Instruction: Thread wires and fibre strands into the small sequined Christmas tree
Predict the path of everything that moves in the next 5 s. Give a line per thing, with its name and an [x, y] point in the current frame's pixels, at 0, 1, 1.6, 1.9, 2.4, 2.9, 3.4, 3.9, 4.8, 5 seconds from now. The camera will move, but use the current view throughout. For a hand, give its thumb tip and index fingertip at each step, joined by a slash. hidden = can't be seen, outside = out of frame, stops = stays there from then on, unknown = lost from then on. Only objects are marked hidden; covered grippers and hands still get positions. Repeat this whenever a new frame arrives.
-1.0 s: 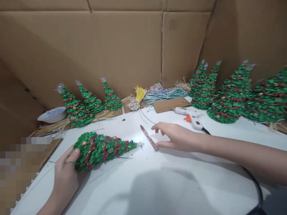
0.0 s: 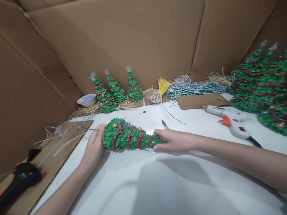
left hand: [108, 127]/[111, 131] [115, 129]/[115, 124] [116, 133]/[116, 127] [115, 133]/[115, 126] stops

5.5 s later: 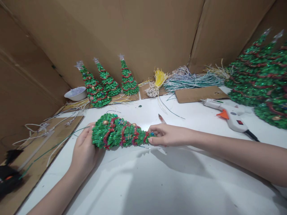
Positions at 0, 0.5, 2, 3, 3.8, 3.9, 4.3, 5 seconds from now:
small green sequined Christmas tree: [118, 133] [121, 131] [131, 114] [141, 116] [139, 112] [139, 113] [139, 113] [142, 116]
flat pointed reddish stick: [164, 122] [164, 122] [164, 122] [164, 122] [167, 132] [165, 132] [167, 129] [177, 113]
pair of thin green and white wires: [70, 136] [69, 138] [90, 157] [128, 160] [132, 152] [125, 141] [126, 125] [133, 143]
left hand: [102, 126]/[103, 125] [102, 128]/[102, 126] [109, 132]/[107, 135] [135, 151]/[138, 153] [135, 140]/[137, 145] [132, 133]/[131, 130] [139, 124]/[127, 105] [140, 132]/[131, 112]
right hand: [150, 141]/[150, 142] [152, 142]/[148, 138] [149, 98]/[146, 95] [123, 79]/[140, 87] [166, 135]/[167, 132] [166, 132]/[167, 131] [169, 120]/[167, 123] [159, 108]/[149, 104]

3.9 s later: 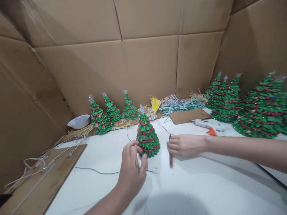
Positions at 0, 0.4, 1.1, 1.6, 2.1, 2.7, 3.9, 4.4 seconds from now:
flat pointed reddish stick: [171, 152] [173, 148] [178, 134] [175, 130] [176, 134] [174, 127] [169, 139] [167, 147]
pair of thin green and white wires: [137, 164] [136, 148] [144, 165] [148, 177] [146, 179] [143, 180] [132, 148] [133, 148]
left hand: [142, 155]/[142, 152] [147, 146]/[135, 129] [148, 154]/[141, 135] [142, 166]/[144, 140] [141, 165]/[145, 141] [144, 154]/[148, 151] [144, 145]/[139, 140] [145, 146]/[139, 140]
right hand: [172, 152]/[172, 152] [173, 140]/[172, 142] [164, 130]/[159, 128] [162, 130]/[151, 126] [156, 127]/[149, 126] [153, 126]/[148, 125] [153, 128]/[147, 128] [153, 131]/[148, 132]

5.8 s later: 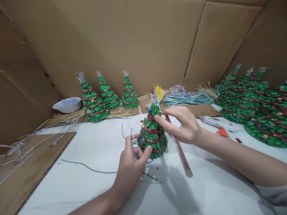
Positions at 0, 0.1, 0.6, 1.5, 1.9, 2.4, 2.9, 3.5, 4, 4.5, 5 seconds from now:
flat pointed reddish stick: [178, 145] [176, 145] [176, 146] [176, 148] [176, 150] [182, 150] [182, 150] [185, 158] stops
right hand: [165, 123]/[157, 120] [164, 123]/[157, 120] [163, 125]/[156, 122] [163, 129]/[156, 121] [162, 129]/[156, 121] [163, 128]/[155, 119] [163, 127]/[155, 121] [165, 129]/[154, 120] [164, 127]/[154, 120] [165, 129]/[153, 122] [164, 125]/[151, 122]

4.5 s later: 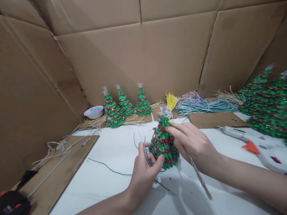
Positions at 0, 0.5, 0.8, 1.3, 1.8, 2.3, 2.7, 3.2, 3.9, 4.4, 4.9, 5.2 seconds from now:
small green sequined Christmas tree: [164, 143] [162, 141] [163, 141] [164, 140] [167, 138] [167, 137] [169, 138] [170, 138] stops
flat pointed reddish stick: [195, 168] [194, 168] [193, 166] [197, 163] [199, 157] [202, 152] [197, 148] [195, 149] [193, 151] [193, 151] [194, 153] [193, 153]
pair of thin green and white wires: [146, 154] [145, 153] [145, 152] [147, 153] [141, 156] [162, 185] [163, 190] [166, 186] [170, 185] [170, 185] [171, 185] [171, 183]
left hand: [162, 154]/[153, 149] [162, 153]/[152, 148] [162, 153]/[153, 148] [163, 152]/[154, 147] [144, 134]/[144, 140] [153, 123]/[151, 117] [167, 126]/[165, 115] [166, 125]/[166, 117] [167, 125]/[167, 118] [166, 126]/[166, 117] [164, 127]/[160, 115] [165, 126]/[161, 115]
right hand: [176, 138]/[165, 131] [174, 134]/[163, 130] [175, 134]/[164, 129] [177, 132]/[166, 128] [179, 132]/[171, 127] [178, 128]/[173, 120] [171, 131]/[166, 127] stops

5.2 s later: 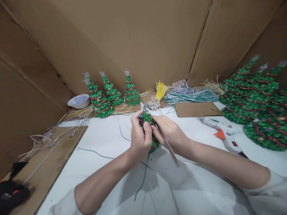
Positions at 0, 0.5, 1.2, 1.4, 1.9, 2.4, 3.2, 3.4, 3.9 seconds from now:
flat pointed reddish stick: [168, 145] [168, 145] [168, 146] [168, 146] [168, 146] [169, 145] [170, 140] stops
pair of thin green and white wires: [146, 170] [146, 170] [146, 171] [146, 171] [147, 168] [148, 167] [153, 165] [154, 165] [154, 169]

